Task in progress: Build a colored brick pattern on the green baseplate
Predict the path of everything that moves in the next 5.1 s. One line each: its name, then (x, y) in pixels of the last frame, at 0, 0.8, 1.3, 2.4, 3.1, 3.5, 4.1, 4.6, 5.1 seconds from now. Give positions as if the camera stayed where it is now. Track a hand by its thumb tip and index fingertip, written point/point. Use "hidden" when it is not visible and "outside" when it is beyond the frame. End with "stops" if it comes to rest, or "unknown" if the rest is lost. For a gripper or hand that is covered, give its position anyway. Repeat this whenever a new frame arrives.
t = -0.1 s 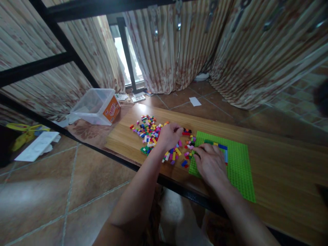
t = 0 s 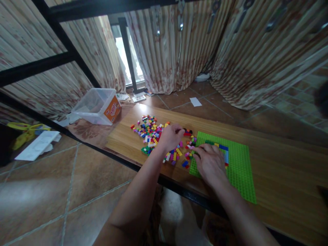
small red brick: hidden hidden hidden hidden hidden hidden hidden (196, 146) (204, 150)
left hand: (183, 131)/(183, 137) (200, 149)/(204, 151) (205, 152)/(208, 154) (205, 153)/(209, 157) (183, 150)/(187, 153) (185, 156)/(192, 157) (186, 156)/(188, 156) (195, 151)/(198, 153) (202, 151)/(204, 152)
right hand: (195, 154)/(191, 149) (234, 145)/(231, 145) (237, 146)/(231, 146) (211, 150)/(212, 146) (221, 146)/(219, 145) (219, 146)/(217, 145) (219, 146)/(216, 145) (221, 145)/(218, 145) (223, 146)/(219, 145)

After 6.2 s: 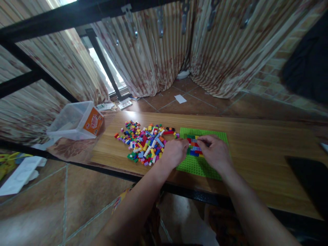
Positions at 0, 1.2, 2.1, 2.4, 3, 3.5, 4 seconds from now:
blue brick: hidden (171, 164) (198, 142) (189, 146) (192, 150) stops
left hand: (186, 146)/(187, 151) (163, 131)/(168, 130) (179, 141)/(184, 142) (185, 147)/(190, 147) stops
right hand: (199, 141)/(196, 141) (171, 163)/(170, 160) (196, 143)/(194, 140) (191, 148)/(185, 142) (192, 148)/(188, 142) (193, 145)/(194, 142) (193, 145)/(193, 143)

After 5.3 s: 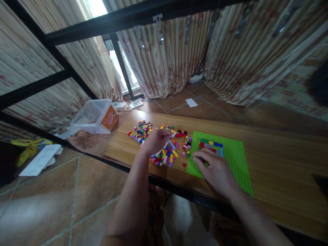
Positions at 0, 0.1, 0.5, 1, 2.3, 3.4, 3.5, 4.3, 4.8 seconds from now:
yellow brick: (171, 158) (171, 158) (171, 158) (177, 155) (198, 149) (204, 155) stops
left hand: (170, 137)/(172, 139) (168, 136)/(171, 138) (166, 135)/(169, 137) (163, 135)/(167, 138) (196, 149)/(199, 151) (198, 152)/(201, 154) (198, 152)/(201, 153) (198, 152)/(201, 155) (178, 132)/(180, 134)
right hand: (195, 158)/(192, 158) (189, 162)/(186, 161) (175, 162)/(172, 158) (177, 158)/(175, 153) (202, 150)/(197, 149) (210, 153)/(211, 154) (211, 152)/(212, 153) (209, 152)/(210, 154) (214, 146)/(213, 148)

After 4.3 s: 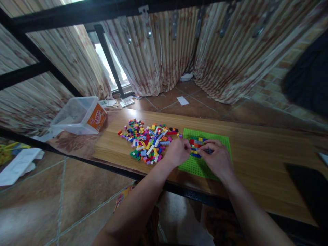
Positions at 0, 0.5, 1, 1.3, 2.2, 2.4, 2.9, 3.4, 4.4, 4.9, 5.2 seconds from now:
long white brick: hidden hidden hidden hidden hidden (154, 145) (182, 145) (209, 157) (205, 155) stops
left hand: (188, 149)/(191, 152) (169, 129)/(171, 132) (153, 124)/(154, 125) (149, 124)/(150, 125) (150, 151)/(152, 150) (151, 148)/(151, 148) (181, 149)/(178, 155) (194, 146)/(190, 153) (198, 152)/(194, 138) (193, 148)/(191, 137) (177, 136)/(179, 133)
right hand: (199, 148)/(199, 150) (203, 142)/(202, 144) (175, 157)/(173, 157) (162, 166)/(160, 162) (167, 157)/(163, 157) (169, 156)/(165, 156) (189, 151)/(186, 142) (214, 159)/(210, 158) (209, 156)/(209, 157) (211, 155)/(212, 156) (219, 146)/(218, 148)

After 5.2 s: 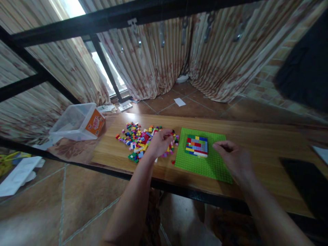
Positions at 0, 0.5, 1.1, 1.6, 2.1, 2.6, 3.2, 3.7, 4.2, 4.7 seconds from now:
medium white brick: hidden hidden hidden hidden hidden hidden hidden (162, 153) (165, 145) (166, 146)
left hand: (173, 138)/(175, 135) (155, 131)/(155, 129) (156, 133)/(158, 131) (153, 132)/(155, 130) (148, 131)/(149, 129) (148, 132)/(151, 131) (148, 134)/(152, 133) (150, 135)/(153, 138) (162, 141)/(163, 145) (168, 147)/(168, 141)
right hand: (214, 145)/(213, 147) (192, 151)/(193, 145) (196, 151)/(197, 146) (196, 151)/(198, 147) (172, 157)/(170, 156) (157, 156)/(157, 155) (159, 161)/(160, 159) (164, 155)/(162, 153) (171, 150)/(168, 146) (168, 150)/(165, 146)

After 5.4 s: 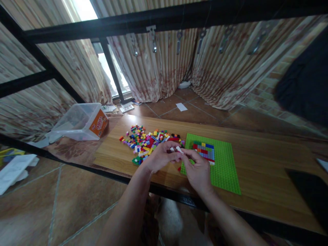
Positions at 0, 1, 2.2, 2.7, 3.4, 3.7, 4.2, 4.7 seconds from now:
medium white brick: (179, 150) (170, 163) (170, 163) (170, 163) hidden hidden hidden hidden
small white brick: (172, 149) hidden hidden (171, 154) (182, 154) (194, 157) (197, 158) (198, 158)
left hand: (184, 155)/(183, 150) (165, 147)/(165, 151) (168, 147)/(165, 153) (176, 148)/(173, 156) (182, 152)/(182, 152) (193, 155)/(191, 157) (195, 156)/(195, 158) (195, 157)/(194, 159)
right hand: (182, 155)/(179, 151) (180, 157)/(176, 155) (173, 153)/(169, 153) (173, 153)/(172, 158) (183, 161)/(179, 162) (208, 152)/(205, 152) (213, 153)/(210, 154) (212, 154)/(208, 154)

